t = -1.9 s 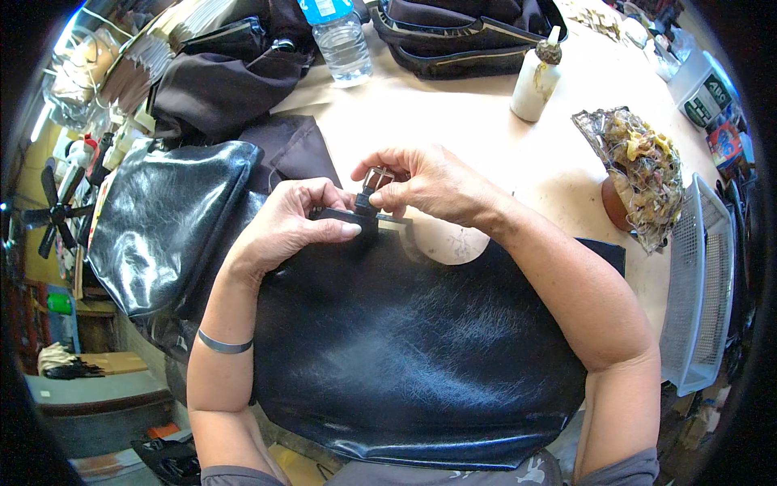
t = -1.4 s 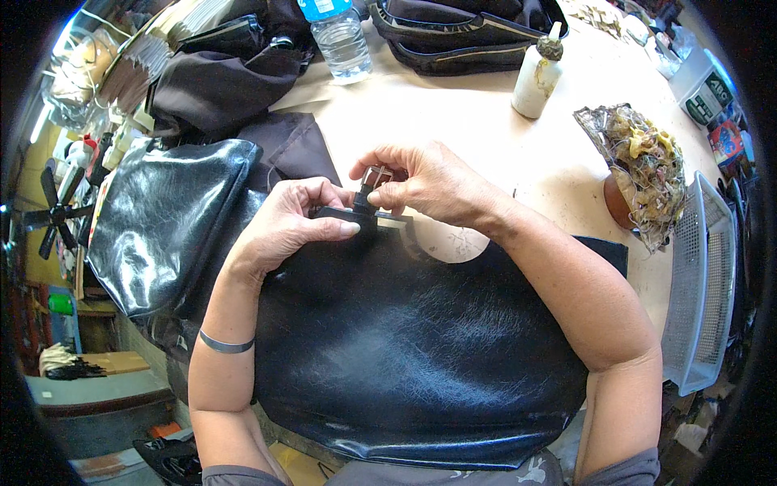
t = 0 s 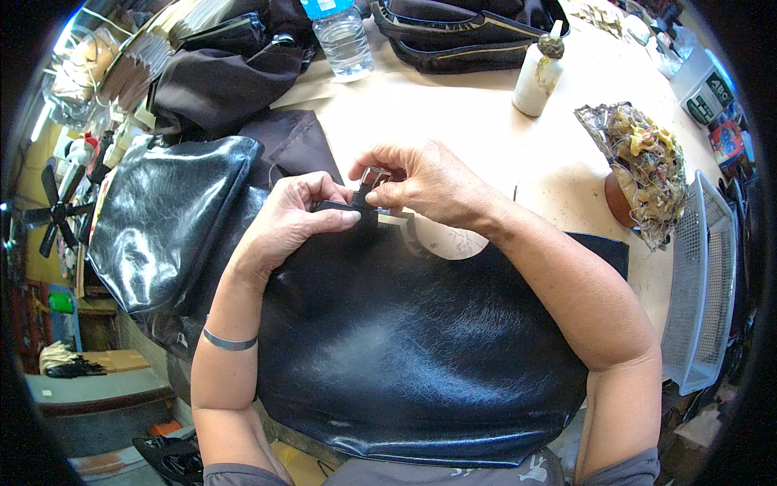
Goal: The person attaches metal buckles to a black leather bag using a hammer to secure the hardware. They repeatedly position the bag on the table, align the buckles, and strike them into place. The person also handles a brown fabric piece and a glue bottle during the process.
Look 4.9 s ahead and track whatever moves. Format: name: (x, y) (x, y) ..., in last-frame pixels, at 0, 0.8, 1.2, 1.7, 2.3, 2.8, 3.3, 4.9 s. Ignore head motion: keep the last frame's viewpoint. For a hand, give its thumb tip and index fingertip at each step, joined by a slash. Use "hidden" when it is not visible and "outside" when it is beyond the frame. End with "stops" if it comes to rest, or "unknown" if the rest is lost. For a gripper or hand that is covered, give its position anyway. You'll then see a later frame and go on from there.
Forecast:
left hand: (354, 220)/(345, 207) (354, 221)/(348, 207) (355, 220)/(347, 206) (355, 218)/(345, 206) (356, 220)/(345, 186) stops
right hand: (372, 197)/(356, 181) (370, 181)/(358, 175) (376, 178)/(361, 176) (366, 177)/(356, 177) (370, 194)/(357, 176) (372, 221)/(350, 176) (388, 211)/(360, 169) unknown

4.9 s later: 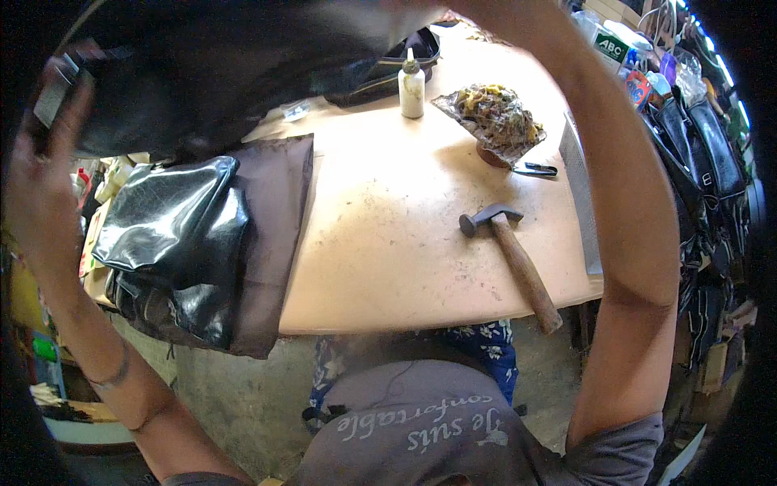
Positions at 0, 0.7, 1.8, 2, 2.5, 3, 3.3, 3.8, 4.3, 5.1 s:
black leather bag: (218, 67) (354, 164) (344, 185) (334, 190) (328, 187) (349, 174) (344, 183) (341, 207) (276, 117) (308, 161)
metal buckle with leather tab: (58, 87) (336, 302) (336, 302) (336, 302) (336, 302) (327, 302) (308, 297) (283, 335) hidden hidden
wooden-handled hammer: (512, 253) (500, 247) (496, 226) (422, 247) (449, 247) (499, 242) stops
left hand: (78, 177)/(69, 123) (335, 263)/(360, 237) (282, 232)/(285, 216) (278, 225)/(281, 209) (284, 233)/(285, 217) (283, 288)/(291, 254) (203, 289)/(204, 260) (190, 303)/(189, 280) (89, 251)/(92, 220) (107, 173)/(105, 162)
right hand: (342, 15)/outside (503, 266)/(508, 234) (485, 237)/(481, 205) (433, 271)/(422, 230) (442, 271)/(439, 235) (496, 216)/(487, 193) (489, 194)/(475, 142) (464, 162)/(445, 155) (485, 47)/(412, 51) (419, 142)/(417, 116)

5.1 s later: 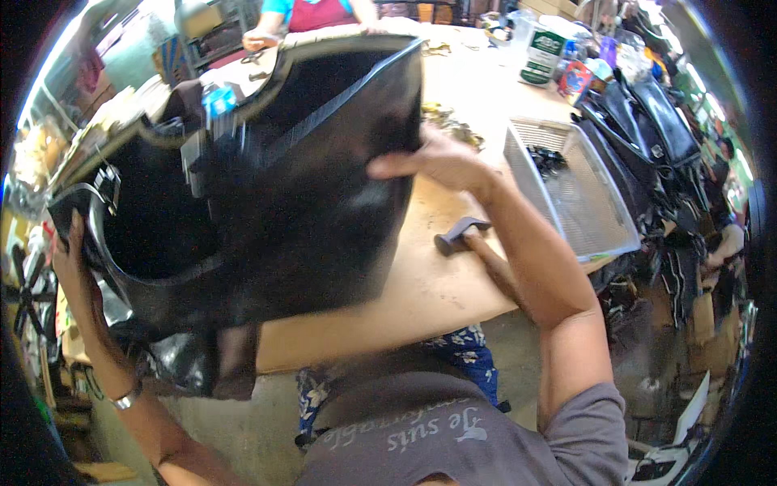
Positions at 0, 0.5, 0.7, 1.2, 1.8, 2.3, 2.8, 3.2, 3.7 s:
black leather bag: (267, 194) (292, 221) (245, 209) (199, 94) (510, 42) (740, 179) (690, 137) (662, 121) (639, 101)
left hand: (75, 223)/(72, 212) (128, 224)/(124, 212) (141, 216)/(135, 202) (184, 189)/(177, 167) (605, 32)/outside (505, 306)/(521, 285) (492, 311)/(512, 287) (495, 314)/(513, 291) (399, 132)/(402, 109)
right hand: (373, 169)/(369, 141) (400, 157)/(413, 141) (415, 172)/(429, 140) (314, 208)/(222, 225) unknown

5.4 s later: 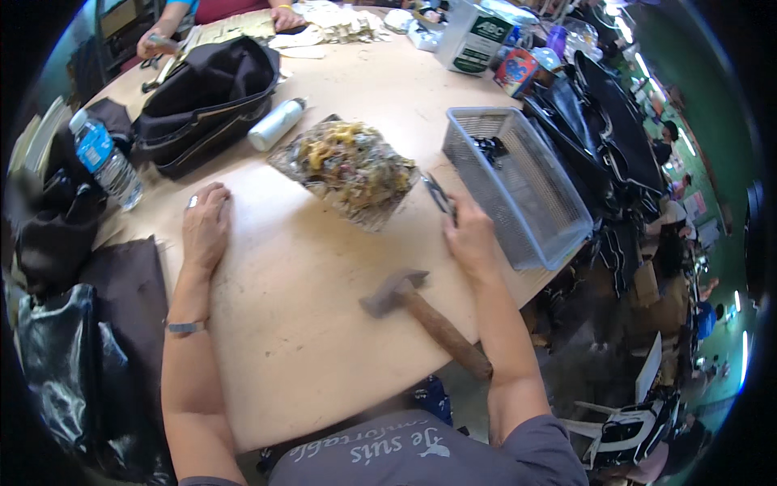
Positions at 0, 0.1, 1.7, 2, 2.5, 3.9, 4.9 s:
metal buckle with leather tab: hidden hidden (507, 144) (509, 118) (437, 216) (311, 274) (322, 286)
metal buckle with leather tab: hidden hidden (517, 135) (524, 109) (447, 191) (381, 262) (381, 262)
black leather bag: (58, 358) (58, 358) (58, 358) (58, 358) (58, 358) (152, 406) (173, 410)
left hand: (233, 199)/(233, 189) (232, 201)/(232, 191) (225, 204)/(226, 195) (225, 200)/(228, 194) (154, 308)/(141, 286) (272, 446)/(261, 432) (212, 374)/(206, 364)
right hand: (462, 219)/(465, 206) (452, 210)/(454, 193) (512, 134)/(510, 133) (525, 107)/(518, 105) (436, 213)/(430, 204) (331, 304)/(320, 290) (260, 373)/(239, 362)

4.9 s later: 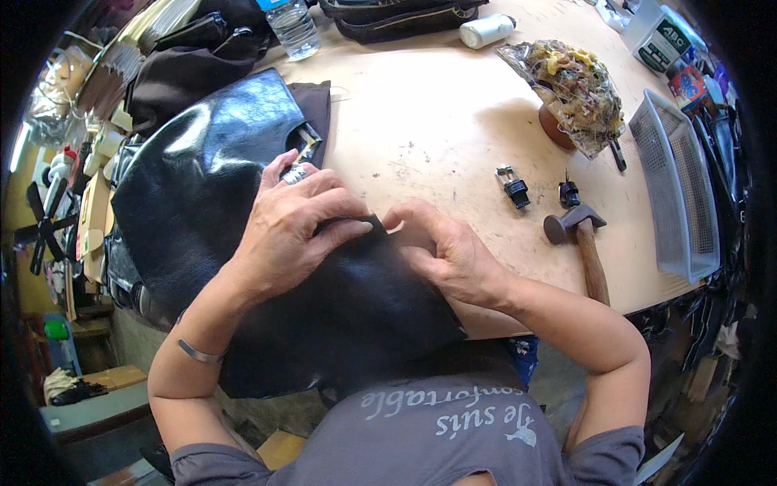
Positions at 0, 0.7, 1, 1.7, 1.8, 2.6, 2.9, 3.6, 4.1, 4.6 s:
metal buckle with leather tab: (514, 188) (514, 188) (514, 188) (514, 188) (501, 183) (557, 276) (553, 257) (524, 197) (461, 188) (453, 192)
black leather bag: (279, 261) (274, 257) (257, 255) (333, 252) (340, 252) (394, 273) (394, 283) (402, 293) stops
left hand: (357, 232)/(355, 218) (326, 274)/(335, 266) (112, 334)/(90, 289) (332, 278)/(296, 246) (336, 250)/(297, 235) (388, 231)/(372, 195) (393, 255)/(380, 241) (487, 236)/(479, 181) (450, 194)/(444, 168) (431, 218)/(430, 208)
right hand: (411, 251)/(393, 230) (328, 207)/(303, 171) (338, 162)/(336, 152) (502, 184)/(510, 168) (498, 192)/(501, 170) (557, 289)/(549, 267) (556, 266)/(546, 246) (513, 214)/(519, 196) (471, 179)/(466, 182) (455, 200)/(447, 180)

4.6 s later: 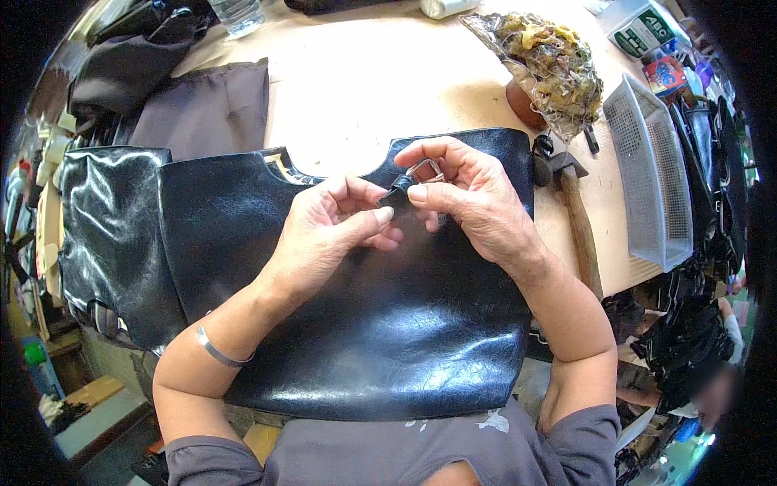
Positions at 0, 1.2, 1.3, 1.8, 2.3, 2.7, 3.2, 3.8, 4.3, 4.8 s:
metal buckle with leather tab: (410, 182) (414, 170) (435, 130) (444, 104) (433, 105) (418, 98) (409, 101) (406, 108) stops
black leather bag: (352, 289) (352, 289) (352, 289) (352, 289) (363, 283) (362, 274) (365, 279) stops
left hand: (385, 210)/(383, 197) (391, 189)/(389, 169) (389, 174)/(381, 146) (389, 195)/(381, 172) (410, 188)/(397, 175) (399, 166)/(391, 155) (401, 173)/(391, 139) (400, 170)/(393, 147) stops
right hand: (412, 190)/(403, 166) (422, 175)/(419, 155) (440, 136)/(439, 117) (448, 102)/(442, 92) (439, 103)/(428, 95) (420, 105)/(399, 79) (412, 107)/(393, 77) (409, 111)/(393, 87) (409, 120)/(390, 89) (410, 120)/(391, 89)

